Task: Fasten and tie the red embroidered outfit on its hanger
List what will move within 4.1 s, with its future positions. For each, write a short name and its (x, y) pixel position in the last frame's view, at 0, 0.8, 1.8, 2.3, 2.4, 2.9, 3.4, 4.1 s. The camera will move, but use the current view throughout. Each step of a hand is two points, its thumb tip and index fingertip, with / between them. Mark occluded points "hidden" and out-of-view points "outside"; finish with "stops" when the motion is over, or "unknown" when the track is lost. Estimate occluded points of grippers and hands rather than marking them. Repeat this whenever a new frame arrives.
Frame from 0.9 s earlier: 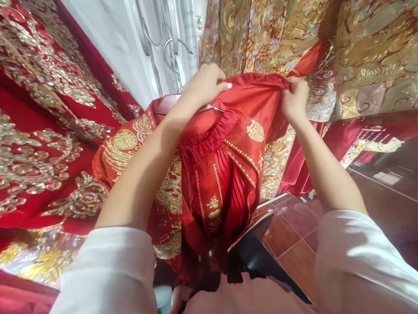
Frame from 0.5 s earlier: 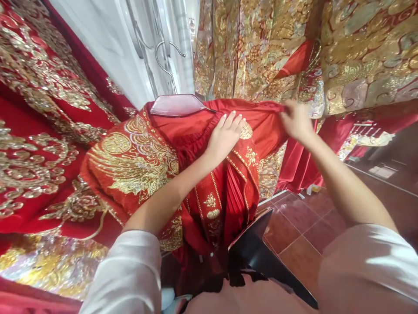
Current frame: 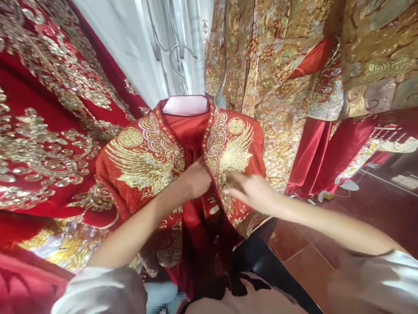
red jacket with gold phoenix embroidery: (189, 166) (196, 169) (194, 171) (198, 170) (196, 168) (199, 157) (202, 159) (204, 164)
left hand: (229, 173)/(231, 175) (161, 115)/(156, 128) (171, 218)/(175, 207) (197, 209)/(192, 197) (190, 221)/(188, 214) (208, 217)/(208, 217) (189, 245)/(189, 247) (210, 243)/(206, 240)
right hand: (225, 188)/(225, 175) (221, 108)/(229, 118) (243, 197)/(239, 191) (222, 198)/(220, 189) (234, 205)/(235, 195) (211, 214)/(210, 201) unknown

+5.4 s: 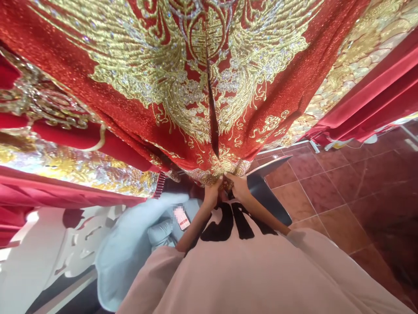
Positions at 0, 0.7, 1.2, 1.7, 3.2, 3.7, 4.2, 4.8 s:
red jacket with gold phoenix embroidery: (210, 87) (208, 86) (206, 77) (202, 78) (206, 82) (202, 69) (210, 81) (208, 88)
left hand: (224, 176)/(221, 177) (218, 176)/(215, 173) (217, 175)/(214, 177) (217, 173)/(216, 178) (214, 169)/(213, 167) (203, 185)/(192, 183) outside/(70, 74) outside
right hand: (223, 173)/(228, 167) (216, 179)/(221, 184) (219, 174)/(219, 177) (215, 174)/(216, 178) unknown

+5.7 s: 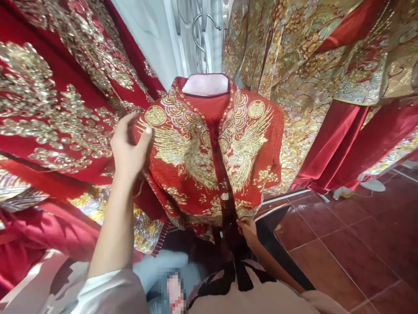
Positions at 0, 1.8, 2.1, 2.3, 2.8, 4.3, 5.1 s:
red jacket with gold phoenix embroidery: (210, 157) hidden hidden hidden hidden (272, 253) (272, 253)
red pleated skirt with gold trim: hidden (223, 173) (217, 166) (213, 164) (216, 168) (216, 182) (217, 183)
left hand: (150, 128)/(141, 112) (139, 138)/(160, 136) (162, 149)/(157, 137) (166, 150)/(138, 129) (204, 150)/(202, 150) (207, 140)/(209, 140) (213, 141)/(215, 141)

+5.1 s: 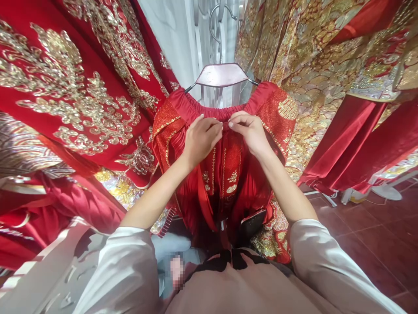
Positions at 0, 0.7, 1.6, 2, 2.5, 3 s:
left hand: (221, 129)/(223, 130) (216, 135)/(212, 140) (221, 140)/(220, 142) (219, 133)/(218, 136) (209, 143)/(213, 143) (216, 143)/(219, 132)
right hand: (228, 124)/(228, 129) (225, 133)/(225, 137) (210, 175)/(219, 185) (228, 140)/(224, 140) (227, 147)/(228, 148) (221, 159)/(215, 155)

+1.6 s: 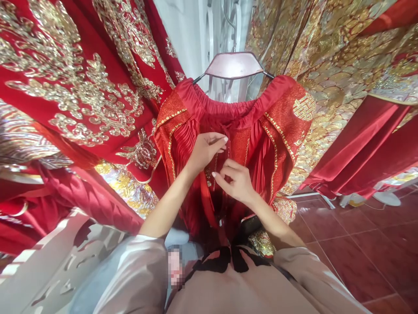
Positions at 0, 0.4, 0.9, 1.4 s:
left hand: (228, 137)/(227, 139) (226, 129)/(225, 132) (215, 140)/(219, 140) (223, 139)/(226, 128)
right hand: (215, 173)/(224, 184) (236, 137)/(231, 137) (234, 145)/(234, 146) (227, 157)/(220, 152)

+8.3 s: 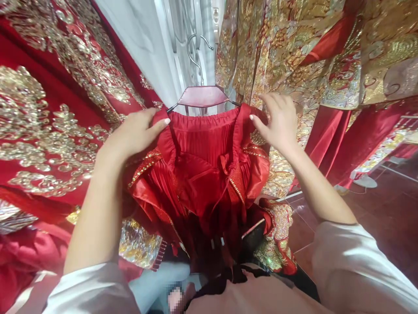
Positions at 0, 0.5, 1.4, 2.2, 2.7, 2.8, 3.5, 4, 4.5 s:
red pleated skirt with gold trim: (202, 174) (209, 175) (209, 172) (205, 176) (207, 180) (207, 180) (210, 177) (211, 175) (213, 179)
left hand: (169, 121)/(165, 113) (163, 111)/(152, 127) (176, 109)/(170, 123) (167, 136)/(174, 119) (170, 114)/(160, 107) (173, 117)/(163, 109) (168, 117)/(158, 115) (169, 119)/(161, 117) (173, 120)/(164, 118)
right hand: (249, 119)/(250, 102) (249, 92)/(255, 107) (253, 122)/(256, 101) (249, 123)/(250, 109) (253, 108)/(250, 110) (253, 109)/(250, 110) unknown

